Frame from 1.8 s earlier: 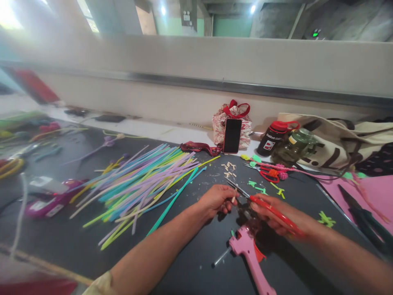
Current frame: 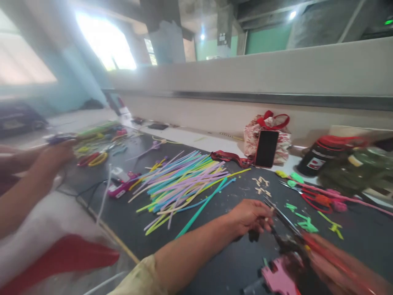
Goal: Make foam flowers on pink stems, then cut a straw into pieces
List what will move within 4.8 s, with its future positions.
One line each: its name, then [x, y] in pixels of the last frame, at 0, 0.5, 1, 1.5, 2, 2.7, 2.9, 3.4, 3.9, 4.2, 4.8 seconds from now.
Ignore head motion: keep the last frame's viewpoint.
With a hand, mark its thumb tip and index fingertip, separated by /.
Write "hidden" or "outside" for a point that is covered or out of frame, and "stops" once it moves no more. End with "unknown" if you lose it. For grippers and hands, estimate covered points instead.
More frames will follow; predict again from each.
red and yellow scissors: hidden hidden hidden [308, 245] [302, 242] [301, 236] [300, 233] [298, 230] [298, 231] [301, 234] [304, 246]
short cream pipe cleaner piece: [270, 212] [269, 213] [270, 208] [268, 214] [268, 210] [268, 210] [269, 208] [265, 206] [266, 208] [267, 209] hidden
left hand: [273, 216]/[271, 215] [273, 217]/[273, 218] [273, 215]/[272, 215] [275, 216]/[271, 216] [275, 214]/[270, 216] [268, 207]/[269, 214] [272, 213]/[269, 217] [267, 212]/[263, 214] [266, 214]/[263, 216] [266, 215]/[263, 218] [267, 211]/[269, 215]

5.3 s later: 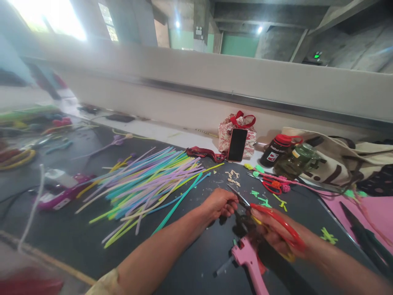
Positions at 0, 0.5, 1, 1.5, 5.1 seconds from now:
red and yellow scissors: [259, 215] [269, 210] [280, 208] [282, 208] hidden
left hand: [236, 200]/[239, 204] [217, 174]/[219, 174] [224, 171]/[221, 173] [227, 172]/[228, 172] [240, 190]/[242, 187]
right hand: [251, 210]/[254, 218] [266, 209]/[271, 222] [277, 205]/[275, 213] [279, 205]/[278, 214] unknown

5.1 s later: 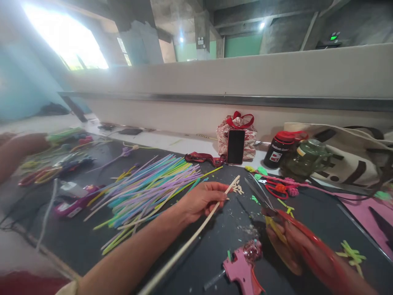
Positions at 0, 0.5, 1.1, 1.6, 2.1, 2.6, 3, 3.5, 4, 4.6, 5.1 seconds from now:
red and yellow scissors: hidden [271, 225] [263, 229] [259, 221] [256, 215] [261, 220] [263, 224] [259, 232] [256, 229] [254, 220] [264, 227]
long cream pipe cleaner: [193, 238] [208, 242] [192, 246] [202, 252] [212, 254] [212, 257] [213, 258] [204, 254] [198, 256] [213, 256] [205, 254]
left hand: [228, 197]/[233, 193] [235, 211]/[243, 196] [229, 215]/[240, 199] [232, 212]/[235, 209] [233, 212]/[230, 216] [238, 215]/[233, 219] [238, 217]/[235, 222] [232, 211]/[237, 208] [234, 214]/[236, 215] [236, 215]/[234, 218] [233, 208]/[234, 211]

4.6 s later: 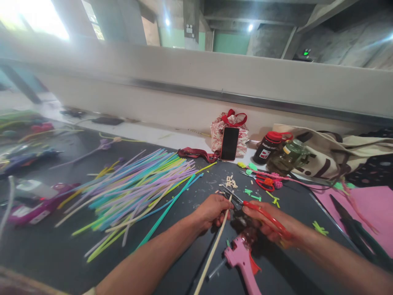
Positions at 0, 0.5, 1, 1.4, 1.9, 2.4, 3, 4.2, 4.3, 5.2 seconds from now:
red and yellow scissors: [252, 211] [262, 215] [256, 218] [254, 211] [259, 218] [256, 222] [252, 214] [255, 220] [254, 214] hidden
long cream pipe cleaner: [214, 247] [207, 246] [201, 252] [215, 248] [216, 242] [215, 252] [223, 251] [209, 249] [219, 240] [218, 230]
left hand: [234, 207]/[232, 210] [232, 201]/[233, 204] [237, 205]/[235, 208] [235, 207]/[236, 210] [234, 200]/[234, 203] [237, 203]/[235, 209] [235, 206]/[236, 211] [235, 206]/[235, 210] [234, 208]/[237, 210] [231, 201]/[232, 203]
right hand: [243, 207]/[247, 212] [260, 214]/[257, 216] [249, 218]/[249, 224] [246, 208]/[250, 214] [253, 214]/[253, 220] [246, 220]/[247, 230] [243, 210]/[248, 220] [246, 218]/[252, 227] [246, 212]/[253, 223] unknown

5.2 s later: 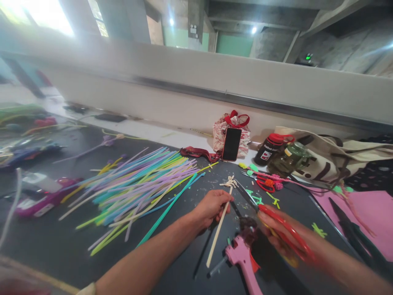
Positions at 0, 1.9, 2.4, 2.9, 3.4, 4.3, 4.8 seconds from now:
red and yellow scissors: hidden hidden [257, 218] [255, 209] [265, 215] [255, 211] [260, 212]
long cream pipe cleaner: [219, 228] [223, 223] [220, 232] [226, 219] [225, 214] [226, 218] [225, 212]

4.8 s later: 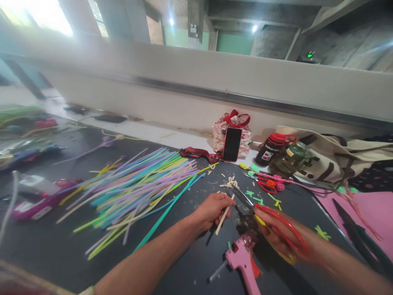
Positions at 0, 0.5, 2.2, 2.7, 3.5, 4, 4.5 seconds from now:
red and yellow scissors: [261, 216] [262, 226] hidden [275, 235] [287, 240] [281, 231] [280, 229]
long cream pipe cleaner: [225, 215] [223, 225] [231, 210] [229, 209] stops
right hand: [257, 212]/[256, 218] [256, 227]/[254, 233] unknown

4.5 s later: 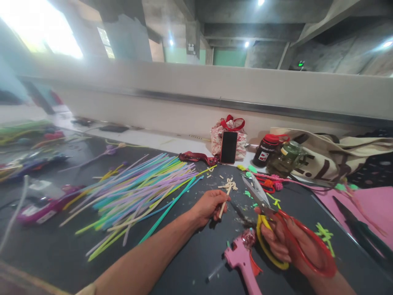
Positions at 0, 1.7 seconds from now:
red and yellow scissors: [276, 223] [255, 215]
right hand: [282, 217]/[261, 214] [244, 215]/[245, 218]

